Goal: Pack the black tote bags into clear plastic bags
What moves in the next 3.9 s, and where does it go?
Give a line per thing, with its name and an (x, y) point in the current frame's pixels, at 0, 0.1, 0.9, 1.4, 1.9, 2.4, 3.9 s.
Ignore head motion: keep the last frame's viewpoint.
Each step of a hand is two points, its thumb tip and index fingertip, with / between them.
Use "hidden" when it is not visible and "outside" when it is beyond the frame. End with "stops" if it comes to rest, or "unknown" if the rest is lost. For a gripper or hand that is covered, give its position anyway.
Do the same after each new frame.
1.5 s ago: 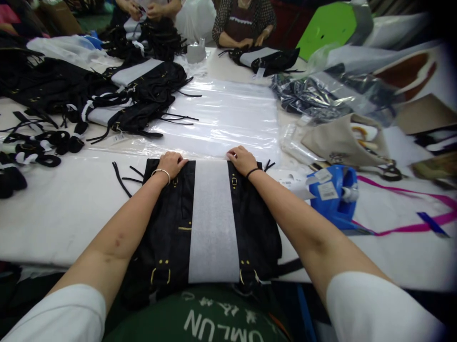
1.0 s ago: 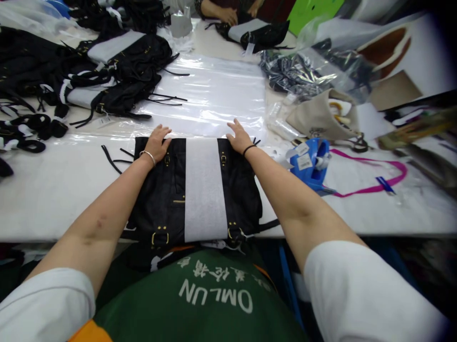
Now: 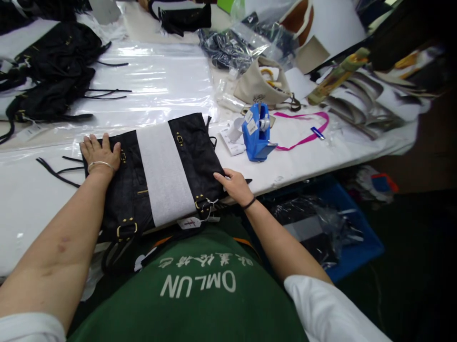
black tote bag with white paper band: (161, 176) (161, 175) (163, 176) (166, 180) (167, 183) (168, 185) (160, 190)
clear plastic bag: hidden hidden hidden hidden hidden (161, 88) (153, 109)
left hand: (118, 144)/(105, 135) (118, 143)/(104, 134) (118, 144)/(105, 135) (119, 144)/(107, 135) (122, 128)/(119, 121) (144, 119)/(142, 117) (174, 171)/(173, 176)
right hand: (214, 175)/(216, 180) (217, 171)/(218, 179) (227, 186)/(228, 190) (169, 124)/(174, 108) (178, 134)/(183, 119) (178, 135)/(181, 121) (189, 157)/(188, 146)

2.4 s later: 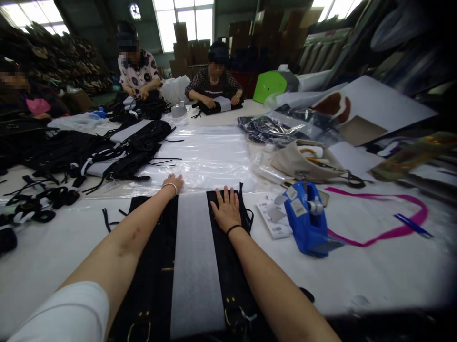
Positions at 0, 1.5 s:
black tote bag with white paper band: (193, 261) (185, 293)
clear plastic bag: (204, 160) (196, 201)
left hand: (185, 182)/(184, 179) (205, 271)/(202, 273)
right hand: (212, 203)/(217, 189) (223, 253)/(223, 234)

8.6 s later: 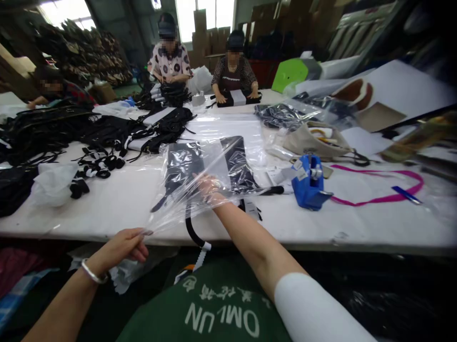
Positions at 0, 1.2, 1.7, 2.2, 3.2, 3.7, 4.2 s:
right hand: (194, 187)/(191, 176) (271, 201)/(266, 192) (304, 237)/(297, 223) (190, 218)/(181, 207) (245, 203)/(250, 187) (237, 197)/(236, 192) (230, 199)/(225, 188)

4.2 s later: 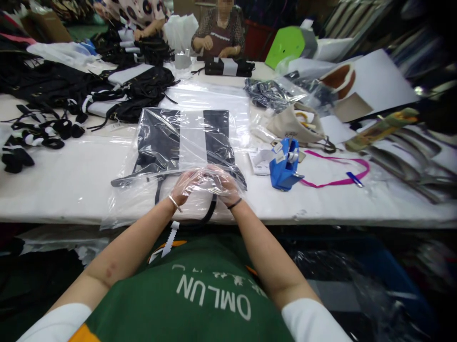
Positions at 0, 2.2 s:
clear plastic bag: (186, 161) (191, 170)
left hand: (204, 175)/(205, 172) (134, 211)/(129, 195)
right hand: (210, 179)/(205, 167) (236, 199)/(236, 184)

